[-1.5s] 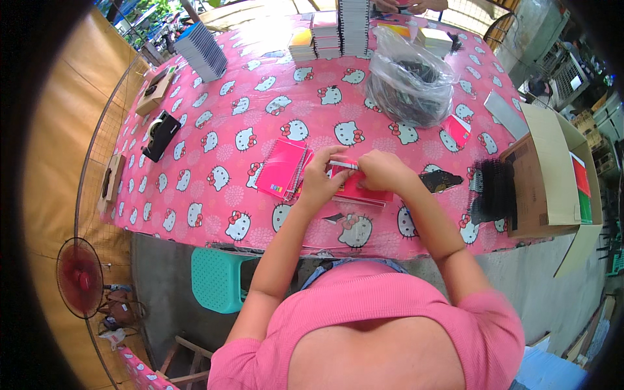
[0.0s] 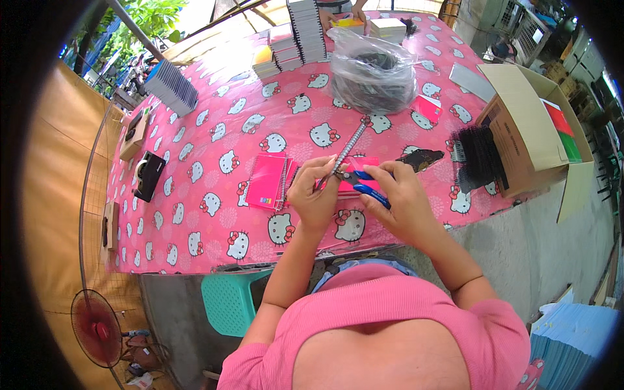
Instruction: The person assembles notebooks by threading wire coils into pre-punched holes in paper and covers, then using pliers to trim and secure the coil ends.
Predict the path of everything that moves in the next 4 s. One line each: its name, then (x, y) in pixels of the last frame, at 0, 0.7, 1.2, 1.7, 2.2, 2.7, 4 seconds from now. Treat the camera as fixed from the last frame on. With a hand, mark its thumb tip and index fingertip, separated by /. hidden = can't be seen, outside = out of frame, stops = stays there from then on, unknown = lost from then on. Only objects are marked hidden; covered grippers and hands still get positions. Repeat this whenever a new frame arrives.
pink spiral notebook: (343, 154) (332, 201) (320, 236) (354, 203) (375, 171) (383, 107) (267, 160)
blue-handled cutting pliers: (363, 183) (360, 176) (350, 173) (383, 148) (408, 126) (422, 138) hidden
left hand: (338, 168)/(332, 163) (344, 201)/(332, 176) (320, 201)/(327, 164) (359, 164)/(365, 137) (387, 137)/(389, 118) (392, 73)/(395, 66) (236, 382)/(226, 381)
right hand: (366, 197)/(369, 167) (341, 194)/(348, 180) (356, 190)/(352, 152) (390, 164)/(391, 134) (412, 138)/(416, 111) (414, 144)/(418, 135) (282, 141)/(275, 145)

